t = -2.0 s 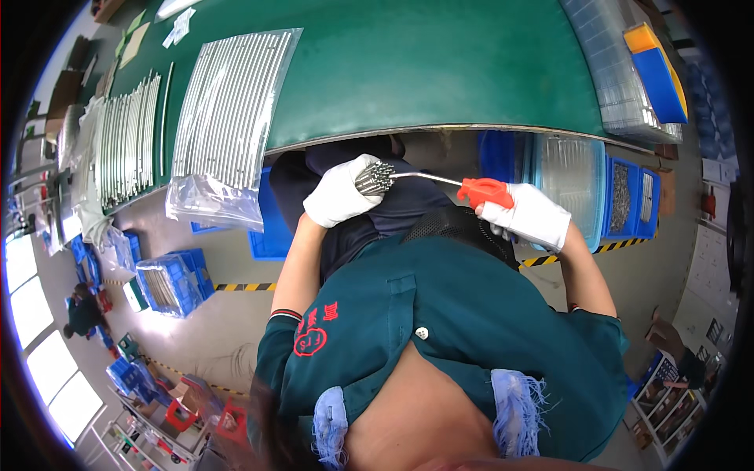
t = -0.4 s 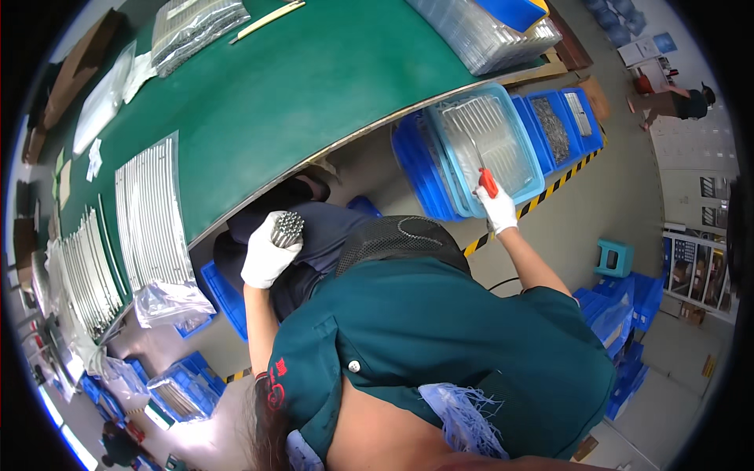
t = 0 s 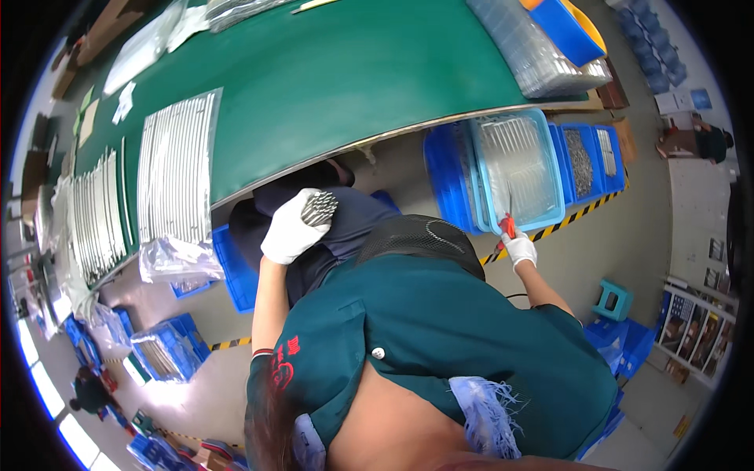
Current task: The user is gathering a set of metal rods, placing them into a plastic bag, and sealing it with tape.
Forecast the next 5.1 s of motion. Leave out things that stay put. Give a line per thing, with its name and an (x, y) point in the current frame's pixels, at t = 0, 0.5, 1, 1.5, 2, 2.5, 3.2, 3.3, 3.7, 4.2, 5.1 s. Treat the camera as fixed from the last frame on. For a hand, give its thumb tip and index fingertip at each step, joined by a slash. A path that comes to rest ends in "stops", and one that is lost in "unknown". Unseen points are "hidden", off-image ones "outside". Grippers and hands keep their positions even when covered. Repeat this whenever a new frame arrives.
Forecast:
red air blow gun with metal nozzle: (508, 225) (486, 240) hidden hidden hidden hidden hidden hidden hidden hidden hidden
bundle of metal rods: (318, 210) (317, 211) (268, 258) (274, 247) (286, 255) (292, 258) (283, 260) (283, 261) (294, 267) (298, 271) (300, 271)
left hand: (328, 219)/(323, 197) (332, 218)/(323, 195) (286, 250)/(266, 239) (301, 252)/(272, 226) (313, 262)/(280, 235) (320, 262)/(283, 237) (301, 281)/(300, 244) (299, 281)/(299, 244) (306, 288)/(302, 255) (312, 286)/(303, 255) (316, 280)/(304, 254)
right hand: (503, 233)/(510, 229) (420, 189)/(422, 199) (235, 219)/(218, 211) (280, 266)/(253, 231) (295, 275)/(267, 245) (298, 277)/(269, 248) (296, 278)/(266, 248) (298, 278)/(267, 249) (319, 283)/(281, 257) stops

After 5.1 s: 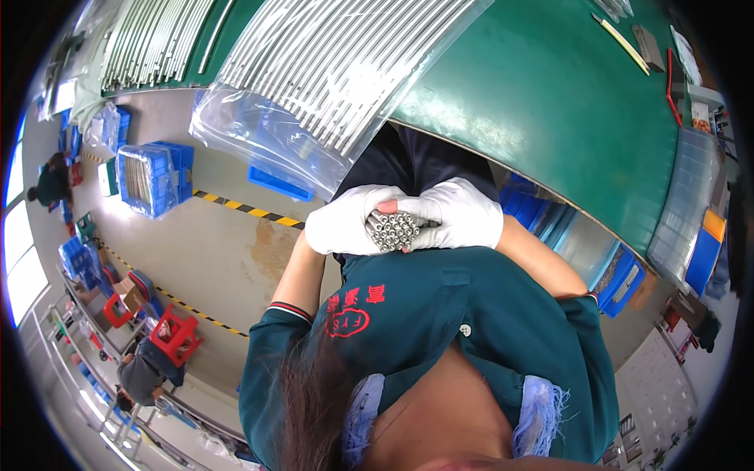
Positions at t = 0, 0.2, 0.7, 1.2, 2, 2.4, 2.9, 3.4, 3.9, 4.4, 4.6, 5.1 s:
bundle of metal rods: (392, 230) (391, 225) (398, 206) (358, 183) outside (529, 14) (569, 84) (588, 103) (588, 103) (570, 179) (490, 229) (430, 83)
clear plastic bag of metal rods: (333, 71) (333, 71) (333, 71) (333, 71) (333, 71) (333, 71) (333, 71) (332, 43) (358, 25) (415, 43) (421, 37) (416, 31)
left hand: (400, 248)/(405, 214) (398, 246)/(404, 211) (403, 226)/(411, 191) (340, 163)/(347, 139) (579, 41)/outside (565, 73)/(559, 36) (484, 33)/outside (239, 119)/(224, 73) (416, 143)/(414, 134) (405, 136)/(412, 110) (438, 112)/(440, 86) (454, 107)/(473, 87)
right hand: (410, 252)/(380, 205) (406, 250)/(377, 201) (407, 232)/(392, 175) (426, 214)/(417, 194) (447, 72)/(478, 8) (446, 71)/(467, 18) (569, 92)/(546, 72) (605, 113)/(581, 84) (604, 110)/(580, 83) (562, 245)/(535, 191) (504, 299)/(484, 252) (427, 55)/(402, 59)

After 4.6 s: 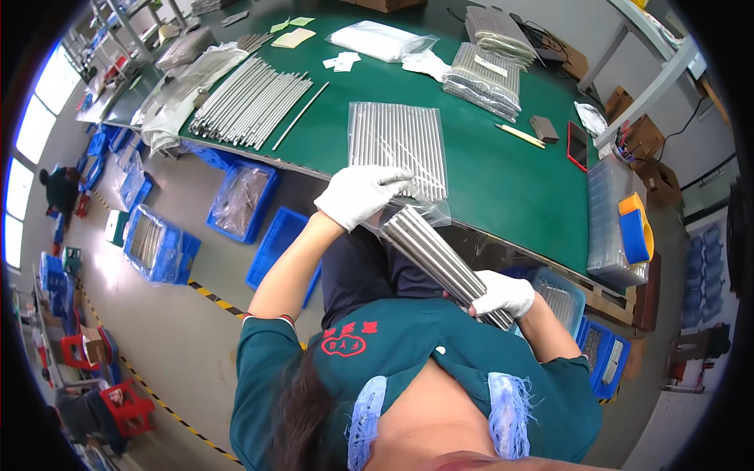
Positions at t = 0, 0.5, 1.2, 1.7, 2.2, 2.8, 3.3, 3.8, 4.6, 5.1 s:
bundle of metal rods: (445, 266) (402, 184) hidden hidden hidden hidden hidden hidden hidden hidden
clear plastic bag of metal rods: (397, 159) (394, 151) (397, 160) (395, 161) (385, 179) (382, 179) (382, 185) (413, 182) (411, 189) (410, 193)
left hand: (405, 191)/(407, 181) (411, 177)/(419, 167) (426, 236)/(425, 224) (435, 207)/(436, 177) (402, 240)/(409, 186) (404, 231)/(407, 183) (380, 227)/(369, 178) (422, 215)/(410, 176) (424, 223)/(395, 173) (332, 221)/(342, 227)
right hand: (468, 313)/(446, 293) (400, 167)/(387, 171) (456, 224)/(450, 221) (445, 211)/(458, 215) (384, 286)/(380, 275) (416, 229)/(383, 264) (387, 247)/(392, 276) (442, 236)/(452, 269) (436, 257)/(438, 291) (442, 255)/(425, 267)

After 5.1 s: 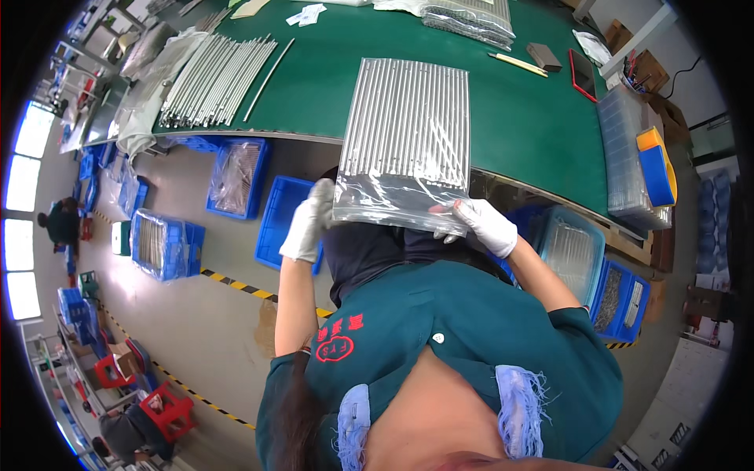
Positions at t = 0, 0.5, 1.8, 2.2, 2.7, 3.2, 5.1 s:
left hand: (323, 183)/(336, 187) (362, 167)/(374, 169) (368, 193)/(379, 190) (378, 194)/(389, 192) (378, 194)/(389, 193) (379, 195)/(390, 193) (379, 190)/(387, 186)
right hand: (449, 204)/(431, 218) (463, 185)/(437, 192) (463, 186)/(471, 164) (457, 184)/(463, 162) (453, 183)/(454, 148) (445, 181)/(444, 145) (420, 171)/(416, 139)

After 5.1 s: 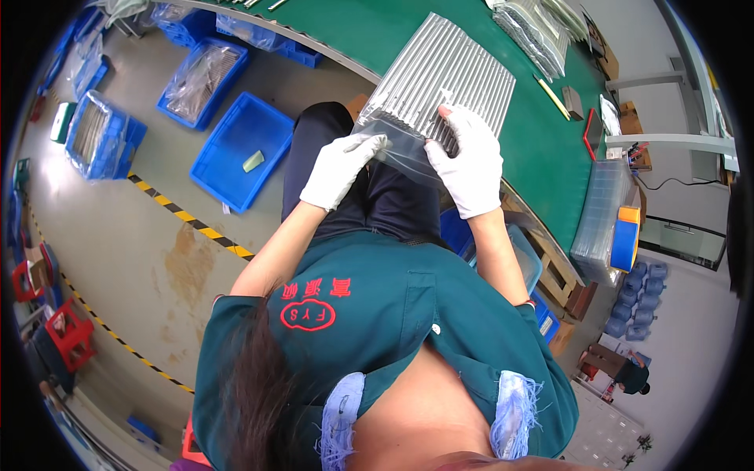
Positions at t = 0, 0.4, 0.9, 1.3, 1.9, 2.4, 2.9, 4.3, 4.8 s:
left hand: (376, 144)/(382, 143) (377, 145)/(381, 141) (370, 130)/(371, 125) (372, 131)/(371, 127) (373, 137)/(376, 131) (374, 134)/(376, 129) (373, 132)/(377, 128) (389, 128)/(386, 95) (367, 121)/(352, 92)
right hand: (432, 143)/(445, 111) (426, 138)/(435, 106) (424, 133)/(433, 100) (422, 128)/(426, 96) (417, 124)/(420, 91) (409, 118)/(410, 85) (402, 113)/(399, 84) (515, 198)/(505, 194) (474, 180)/(431, 186)

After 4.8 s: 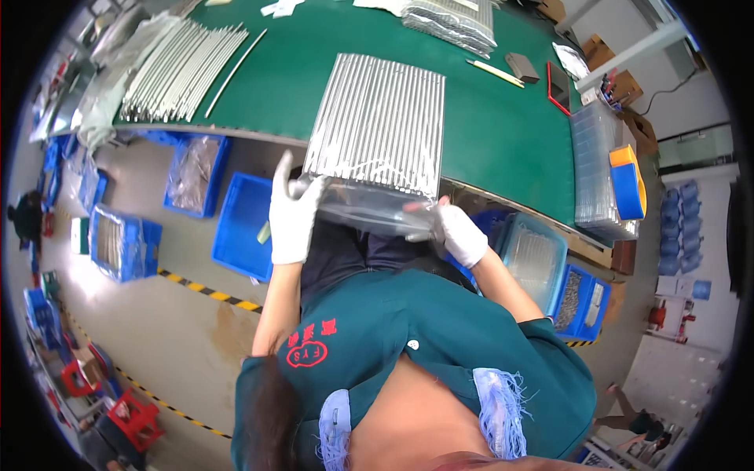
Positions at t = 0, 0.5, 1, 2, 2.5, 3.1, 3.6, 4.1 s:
left hand: (322, 179)/(302, 157) (295, 204)/(301, 219) (286, 199)/(292, 214) (385, 224)/(387, 193) (381, 182)/(372, 159) (413, 184)/(414, 147) (410, 203)/(419, 147) (383, 220)/(387, 192)
right hand: (439, 194)/(407, 212) (411, 231)/(407, 237) (411, 231)/(402, 238) (402, 231)/(398, 228) (400, 238)/(394, 235) (387, 239)/(382, 239) (394, 238)/(388, 243) (407, 232)/(390, 234)

